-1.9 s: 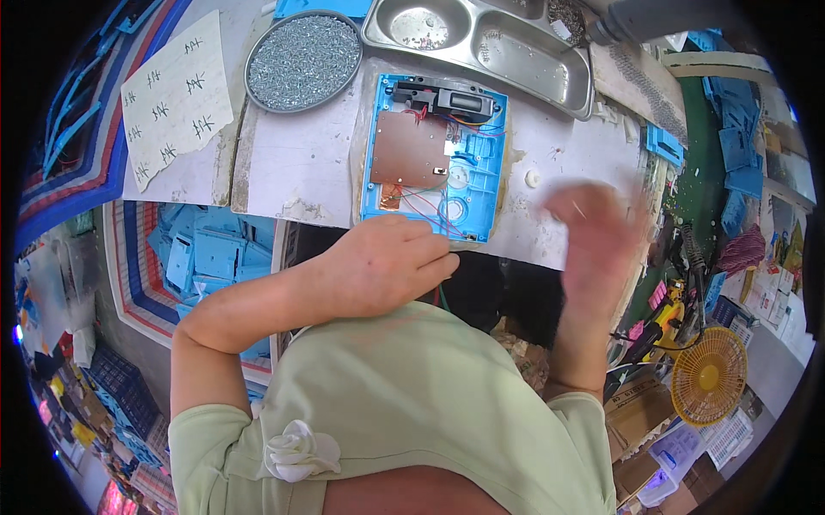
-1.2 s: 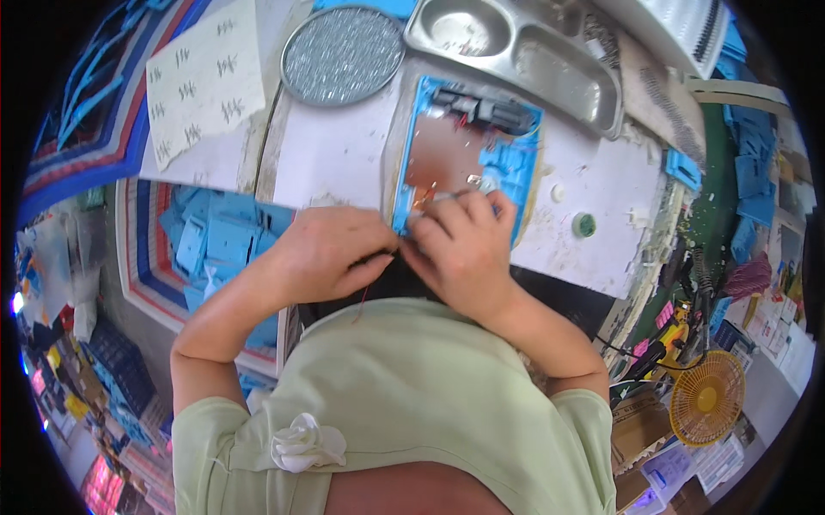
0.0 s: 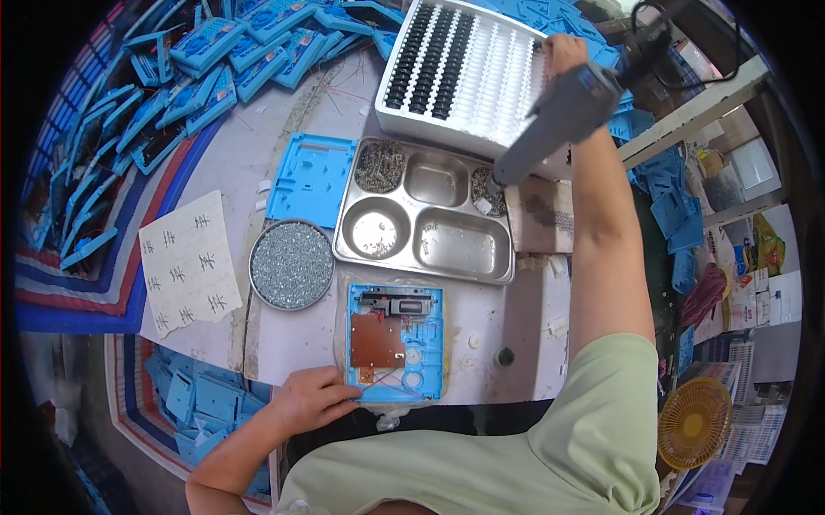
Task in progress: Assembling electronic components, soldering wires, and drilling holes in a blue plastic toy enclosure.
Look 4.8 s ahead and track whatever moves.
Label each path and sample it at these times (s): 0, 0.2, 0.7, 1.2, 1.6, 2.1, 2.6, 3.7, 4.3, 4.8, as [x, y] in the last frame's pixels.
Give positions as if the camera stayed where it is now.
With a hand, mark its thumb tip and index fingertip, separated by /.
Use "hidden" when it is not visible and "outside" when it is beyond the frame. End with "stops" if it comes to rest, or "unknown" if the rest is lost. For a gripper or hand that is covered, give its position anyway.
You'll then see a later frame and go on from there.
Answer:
small round black speaker: hidden [626, 55] [416, 373] [413, 376] [409, 376] [404, 378] [411, 379] stops
small white plastic lever: hidden hidden hidden hidden hidden hidden [558, 299] [494, 277] [506, 265] [503, 267]
tangled small metal springs: hidden hidden hidden hidden hidden hidden hidden [456, 288] [469, 269] [466, 264]
left hand: [352, 406]/[356, 393] [351, 405]/[354, 394] [349, 402]/[353, 390] [351, 402]/[356, 389] [348, 404]/[353, 389] [345, 406]/[351, 390] [422, 233]/[419, 224] [450, 288]/[454, 276] [462, 267]/[451, 271] [467, 259]/[454, 275]
right hand: [551, 40]/[553, 39] [627, 62]/[629, 57] [428, 374]/[423, 367] [421, 384]/[416, 373] [418, 382]/[420, 374] [499, 351]/[494, 333] [557, 299]/[563, 286] [466, 281]/[459, 285] [482, 258]/[476, 261] [482, 250]/[470, 257]

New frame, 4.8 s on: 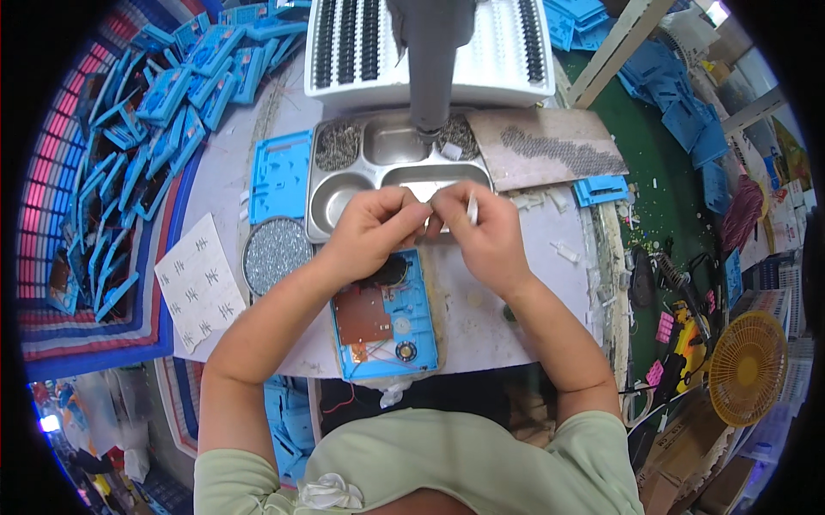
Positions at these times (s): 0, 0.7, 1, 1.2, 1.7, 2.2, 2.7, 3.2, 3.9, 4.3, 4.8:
small white plastic lever: [472, 210] [470, 206] [465, 215] [470, 223] [474, 207] [476, 212] [480, 224] [476, 230] [485, 233] [480, 232] [478, 241]
tangled small metal springs: [428, 216] [430, 209] [431, 201] [440, 199] [431, 212] [435, 226] [430, 232] [428, 240] [438, 247] [437, 245] [431, 247]
left hand: [426, 210]/[421, 231] [427, 204]/[423, 215] [427, 188]/[415, 219] [427, 183]/[425, 213] [423, 206]/[424, 226] [420, 233]/[415, 224] [428, 246]/[419, 235] [430, 255]/[419, 240] [436, 269]/[427, 254] [429, 256]/[423, 250] [424, 257]/[421, 253]
right hand: [439, 196]/[433, 208] [432, 207]/[436, 216] [430, 213]/[441, 201] [436, 209]/[448, 193] [435, 200]/[441, 223] [437, 206]/[443, 240] [437, 217]/[441, 245] [435, 226]/[441, 251] [440, 227]/[450, 257] [440, 222]/[446, 257] [439, 238]/[435, 255]

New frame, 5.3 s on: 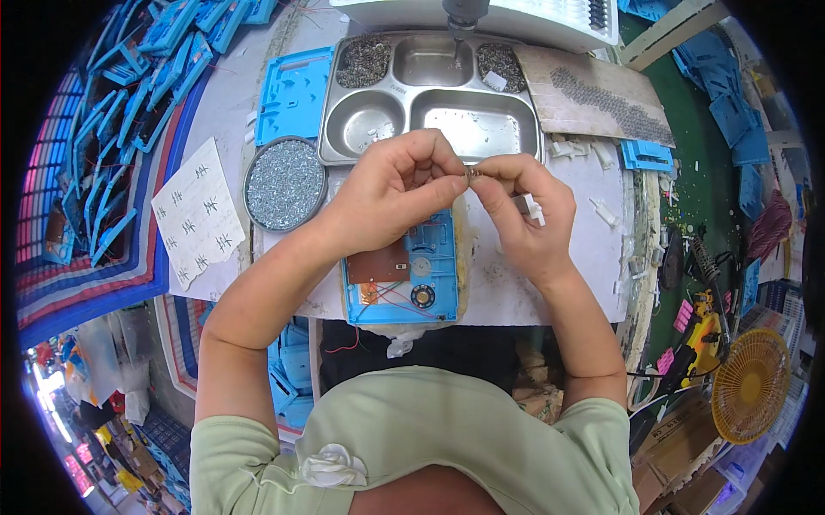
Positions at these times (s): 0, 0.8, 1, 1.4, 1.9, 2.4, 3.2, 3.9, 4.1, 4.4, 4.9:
small white plastic lever: [532, 209] [546, 192] [546, 186] [542, 182] [530, 195] [522, 193] [520, 202] stops
tangled small metal springs: [469, 171] [475, 166] [475, 168] [474, 172] [459, 169] [462, 183] [469, 192] [466, 198] [468, 198] [468, 198] [472, 206]
left hand: [465, 188]/[457, 184] [462, 182]/[462, 160] [466, 178]/[466, 166] [471, 190]/[464, 173] [450, 176]/[444, 164] [457, 187]/[453, 189] [457, 198]/[456, 196] [453, 209]/[456, 196] [451, 209]/[454, 196] [447, 211]/[451, 196] [453, 216]/[453, 203]
right hand: [470, 184]/[476, 173] [484, 174]/[475, 176] [482, 175]/[477, 181] [484, 175]/[479, 185] [467, 185]/[470, 173] [466, 188]/[471, 181] [473, 193]/[474, 196] [473, 193]/[473, 208] [475, 191]/[472, 209] [477, 179]/[478, 220] [472, 179]/[484, 232]

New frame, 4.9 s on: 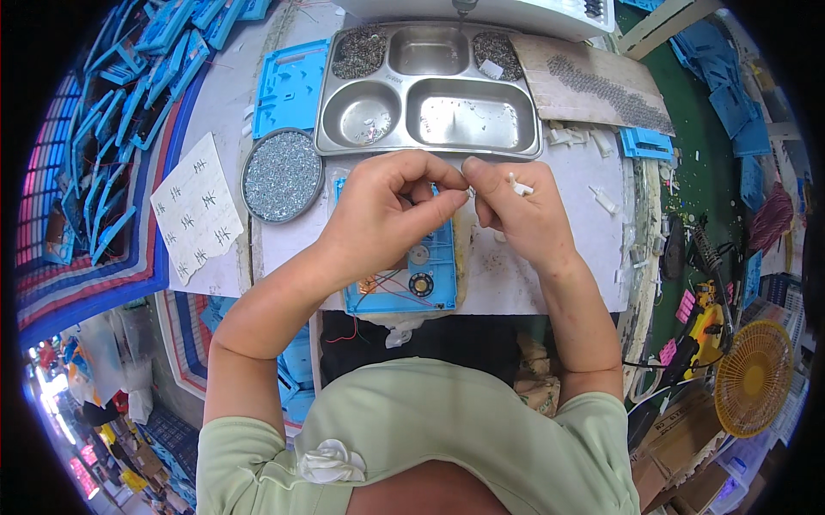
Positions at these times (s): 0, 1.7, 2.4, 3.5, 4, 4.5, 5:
tangled small metal springs: [469, 192] [461, 175] [462, 179] [467, 185] [467, 193] [461, 195] [467, 191]
right hand: [469, 164]/[482, 219] [466, 179]/[469, 187] [468, 184]/[467, 199] [476, 175]/[476, 191] [471, 179]/[481, 209] [469, 183]/[475, 205] [474, 187]/[474, 195]

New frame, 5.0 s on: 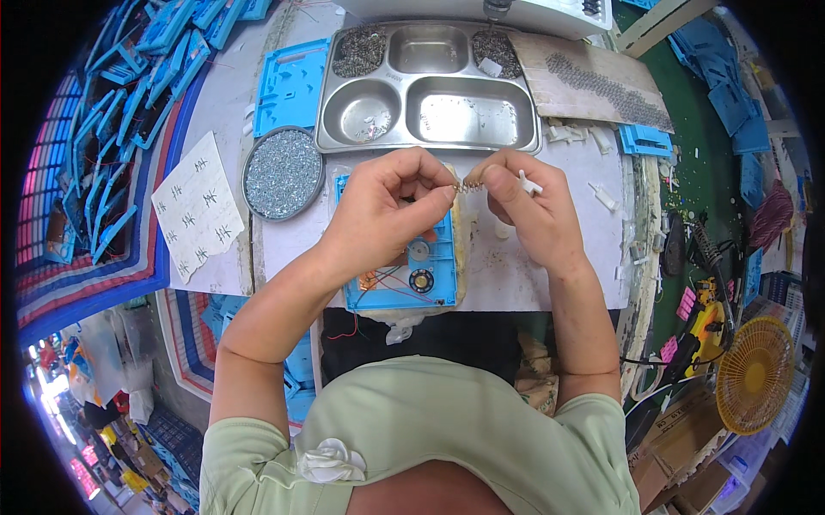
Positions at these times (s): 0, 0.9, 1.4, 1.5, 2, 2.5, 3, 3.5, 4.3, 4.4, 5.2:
small white plastic lever: [528, 184] [526, 190] [523, 189] [523, 192] [522, 201] [515, 198] [506, 235] [506, 228] [506, 215] [504, 223] [495, 198]
tangled small metal springs: [468, 187] [455, 188] [459, 197] [460, 198] [463, 198] [458, 196] [459, 209] [466, 248] [452, 198] [451, 201] [442, 202]
left hand: [452, 195]/[451, 191] [459, 213]/[455, 210] [442, 208]/[441, 191] [451, 210]/[446, 192] [447, 211]/[443, 199] [437, 206]/[438, 201] [443, 208]/[446, 216] [444, 243]/[451, 261] [431, 207]/[432, 210] [431, 208]/[434, 215] [427, 208]/[426, 214]
right hand: [474, 182]/[474, 190] [467, 186]/[463, 191] [475, 183]/[468, 206] [473, 184]/[471, 209] [477, 180]/[476, 208] [470, 182]/[471, 203] [463, 212]/[478, 201] [472, 254]/[476, 228] [460, 197]/[472, 196] [460, 200]/[474, 196] [443, 209]/[451, 202]

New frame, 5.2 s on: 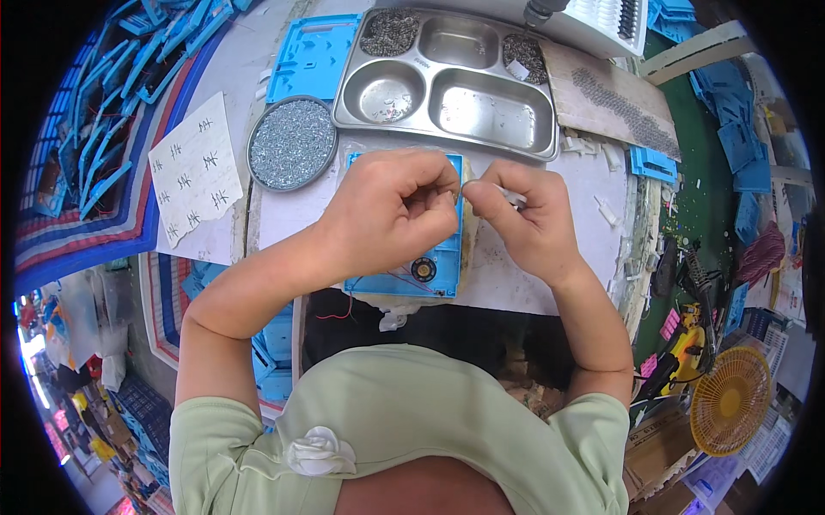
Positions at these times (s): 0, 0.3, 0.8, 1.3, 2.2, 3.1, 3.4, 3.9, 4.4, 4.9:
small white plastic lever: [513, 197] [522, 210] [521, 208] [533, 209] [526, 227] [513, 212] [515, 206] [511, 210] [518, 224] [525, 202]
tangled small metal springs: [462, 193] [471, 210] [468, 209] [457, 210] [471, 235] [462, 203] [460, 195] [461, 191] [471, 193] [471, 187]
left hand: [446, 197]/[443, 203] [450, 206]/[449, 223] [462, 222]/[449, 210] [451, 187]/[446, 219] [463, 214]/[456, 246] [444, 208]/[456, 188] [439, 197]/[442, 187] [440, 189]/[446, 188] [446, 192]/[441, 188] [449, 178]/[447, 177]
right hand: [461, 200]/[469, 195] [460, 227]/[478, 207] [473, 205]/[467, 222] [486, 209]/[488, 211] [481, 235]/[480, 235] [471, 204]/[461, 204] [476, 198]/[468, 200] [465, 206]/[464, 210] [471, 210]/[488, 203] [477, 203]/[482, 204]

